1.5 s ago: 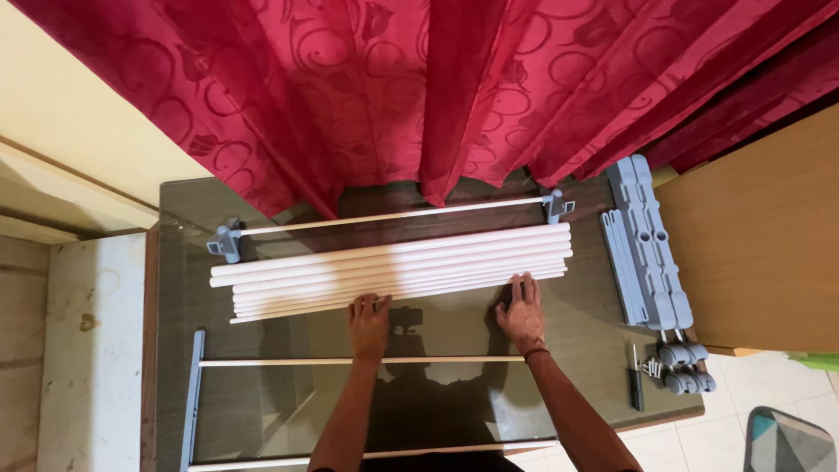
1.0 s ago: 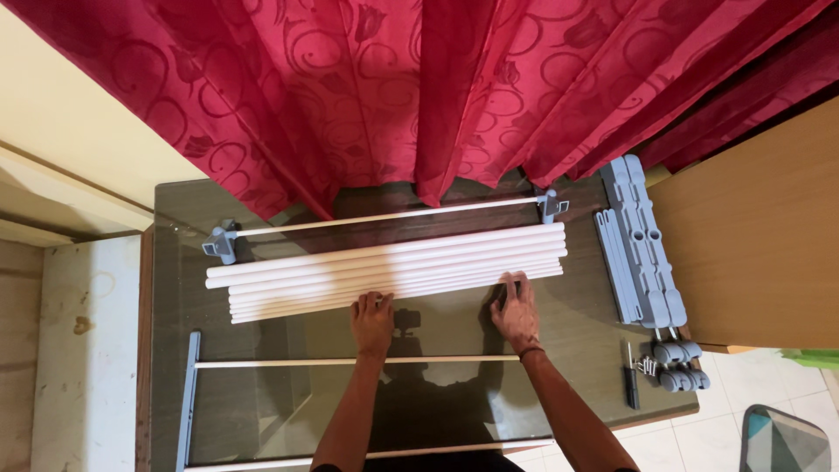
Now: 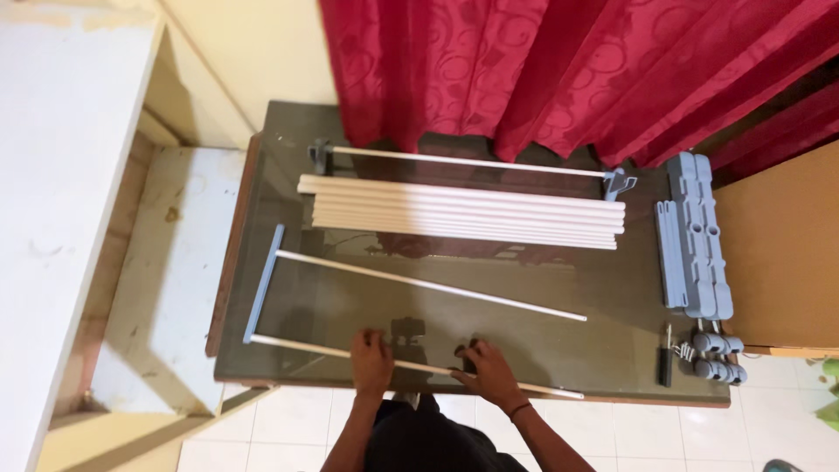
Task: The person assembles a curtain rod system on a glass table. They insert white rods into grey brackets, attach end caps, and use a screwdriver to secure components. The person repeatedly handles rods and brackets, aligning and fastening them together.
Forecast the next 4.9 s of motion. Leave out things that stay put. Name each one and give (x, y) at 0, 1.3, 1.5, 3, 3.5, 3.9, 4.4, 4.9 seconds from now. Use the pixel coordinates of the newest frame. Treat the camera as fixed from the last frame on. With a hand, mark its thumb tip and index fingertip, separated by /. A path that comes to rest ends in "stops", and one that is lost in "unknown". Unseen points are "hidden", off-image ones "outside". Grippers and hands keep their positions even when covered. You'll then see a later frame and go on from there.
thin white rod: (414, 366) (426, 381) (420, 382) (431, 402) (439, 397) (427, 396) (412, 407) (417, 399)
flat grey-blue plastic bar: (264, 285) (286, 296) (279, 298) (286, 301) (288, 298) (281, 298) (291, 295) (289, 296)
left hand: (384, 344)/(382, 332) (272, 331)/(284, 325) (266, 312)/(287, 329) (280, 303)/(299, 321) (281, 300)/(299, 309) (278, 299)/(295, 317) (281, 301)/(304, 313) (281, 300)/(307, 312)
right hand: (458, 375)/(462, 356) (330, 362)/(333, 347) (326, 366)/(325, 351) (271, 362)/(275, 355) (276, 351)/(286, 348) (278, 352)/(291, 342) (266, 349)/(272, 355) (279, 350)/(286, 354)

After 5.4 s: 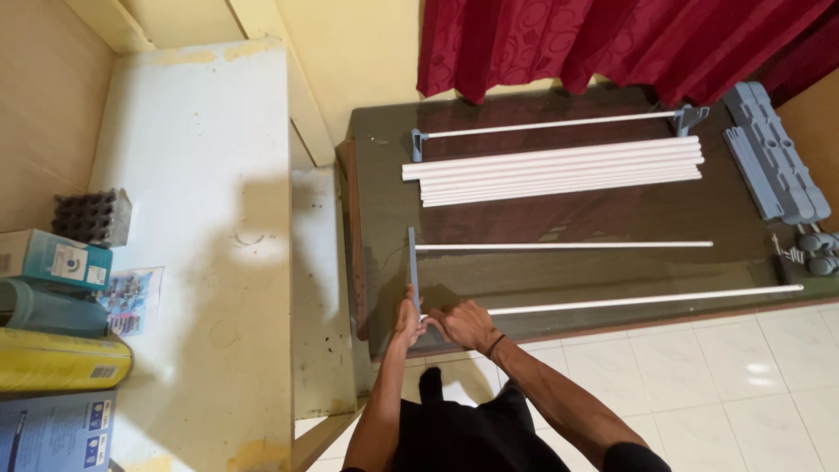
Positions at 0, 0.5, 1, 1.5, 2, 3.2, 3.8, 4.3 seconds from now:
thin white rod: (610, 303) (594, 313) (591, 319) (600, 302) (588, 323) (593, 317) (616, 319) (626, 322)
left hand: (408, 282)/(419, 293) (406, 282)/(420, 293) (408, 282)/(421, 293) (402, 283)/(417, 293) (406, 282)/(423, 296) (399, 282)/(413, 301) (406, 292)/(398, 299) (503, 345)/(500, 338)
right hand: (430, 322)/(434, 318) (429, 317)/(433, 325) (431, 315)/(435, 320) (424, 322)/(435, 316) (424, 316)/(427, 324) (434, 315)/(436, 315) (453, 326)/(452, 326) (460, 318)/(461, 318)

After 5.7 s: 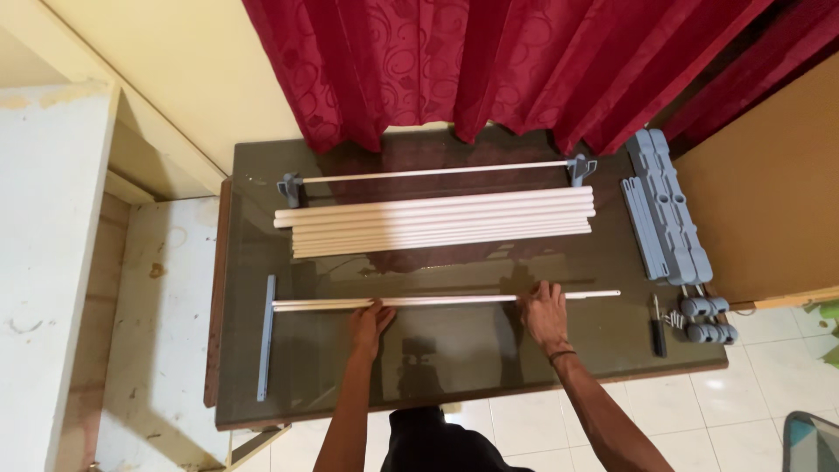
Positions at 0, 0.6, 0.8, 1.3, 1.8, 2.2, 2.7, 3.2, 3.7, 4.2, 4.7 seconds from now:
thin white rod: (446, 300) (449, 261) (447, 257) stops
thin white rod: (433, 299) (433, 299) (433, 299) (433, 299) (433, 299) (465, 301) (464, 305) (445, 313) (437, 315) (456, 338) (473, 332)
flat grey-blue plastic bar: (266, 337) (266, 337) (266, 337) (266, 337) (266, 337) (300, 340) (312, 345) (312, 356) (296, 356) (292, 356) (290, 352)
left hand: (378, 301)/(382, 301) (385, 266)/(385, 270) (383, 264)/(381, 270) (375, 269)/(369, 270) (364, 329)/(353, 317) (325, 341)/(313, 333) (314, 331)/(303, 313) (300, 313)/(316, 335) (281, 313)/(304, 316) (286, 305)/(309, 307) (288, 301)/(309, 311)
right hand: (526, 309)/(521, 296) (518, 262)/(513, 252) (514, 255)/(512, 247) (499, 263)/(503, 255) (482, 305)/(475, 293) (497, 315)/(496, 289) (369, 316)/(379, 305) (307, 319)/(317, 320) (291, 325)/(287, 323) (300, 322)/(297, 320) (310, 316)/(309, 317)

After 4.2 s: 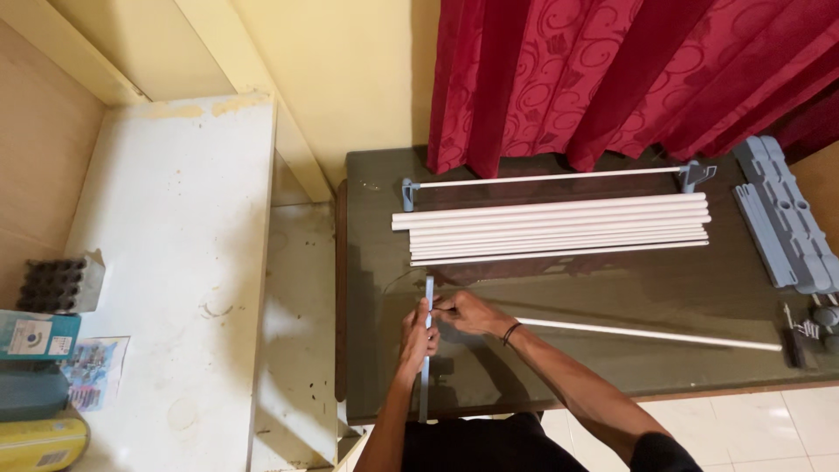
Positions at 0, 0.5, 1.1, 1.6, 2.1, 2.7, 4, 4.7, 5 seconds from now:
thin white rod: (606, 330) (624, 325) (637, 343) (640, 341) (640, 331) (637, 322) (605, 321) (564, 299) (566, 272)
flat grey-blue plastic bar: (426, 349) (427, 344) (428, 344) (431, 345) (431, 352) (395, 341) (392, 334) stops
left hand: (423, 298)/(438, 302) (427, 294)/(441, 305) (428, 294)/(439, 315) (430, 295)/(437, 316) (429, 301)/(437, 322) (401, 316)/(385, 304) (431, 328)/(433, 325) (400, 296)/(399, 296) (458, 287)/(455, 281)
right hand: (437, 315)/(430, 313) (445, 310)/(440, 311) (446, 314)/(439, 310) (448, 312)/(440, 312) (449, 317)/(440, 319) (446, 326)/(442, 324) (440, 333)/(436, 332) (555, 314)/(542, 299) (553, 293)/(537, 279)

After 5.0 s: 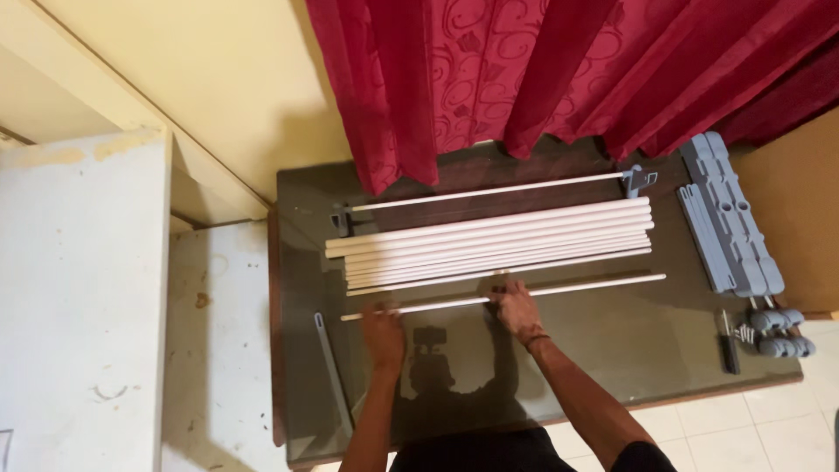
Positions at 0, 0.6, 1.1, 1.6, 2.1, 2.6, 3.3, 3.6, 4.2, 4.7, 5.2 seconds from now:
thin white rod: (505, 296) (505, 275) (510, 265) (504, 265) (502, 265) (506, 263) (507, 266) (507, 266) (500, 269) (504, 270) (508, 278)
left hand: (400, 314)/(397, 307) (440, 290)/(439, 284) (440, 281)/(437, 272) (454, 283)/(451, 269) (451, 279)/(449, 269) (462, 275)/(460, 268) (463, 288)/(460, 269) (457, 283)/(455, 269) (453, 284)/(454, 273) (458, 281)/(453, 274) (443, 346)/(439, 333)
right hand: (501, 310)/(484, 295) (531, 276)/(526, 267) (542, 266)/(537, 260) (539, 276)/(536, 258) (545, 265)/(545, 260) (547, 263)/(548, 259) (550, 272)/(551, 255) (551, 274)/(551, 256) (539, 280)/(538, 260) (547, 280)/(548, 258) (508, 329)/(504, 315)

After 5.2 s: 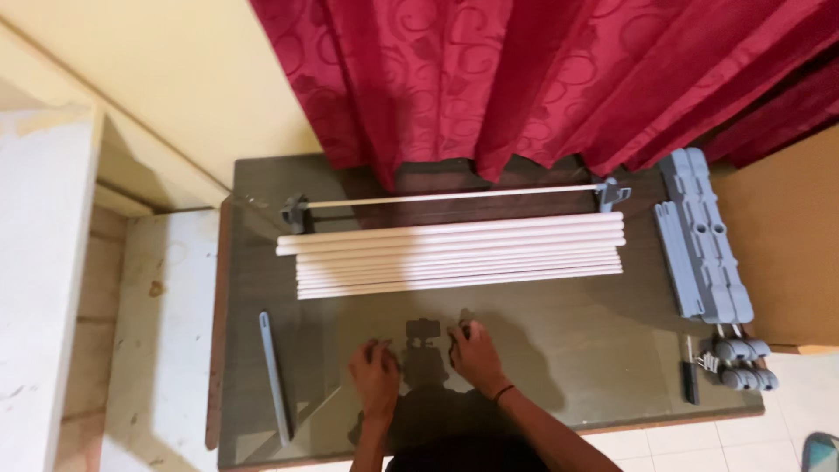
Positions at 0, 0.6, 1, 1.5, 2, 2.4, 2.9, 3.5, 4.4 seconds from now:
flat grey-blue plastic bar: (275, 376) (305, 390) (371, 385) (508, 390) (602, 343) (645, 332) (658, 275) (661, 256) (670, 252)
left hand: (385, 357)/(382, 343) (330, 401)/(312, 394) (404, 396)/(380, 382) (512, 410)/(491, 387) (592, 368)/(587, 332) (622, 360)/(623, 324) (625, 312)/(631, 281) (638, 303)/(634, 271) (661, 328)/(669, 296)
right hand: (455, 345)/(452, 330) (399, 396)/(396, 378) (403, 427)/(400, 407) (514, 436)/(513, 413) (612, 434)/(612, 417) (633, 390)/(637, 380) (648, 346)/(649, 331) (660, 343)/(660, 318) (664, 347)/(667, 324)

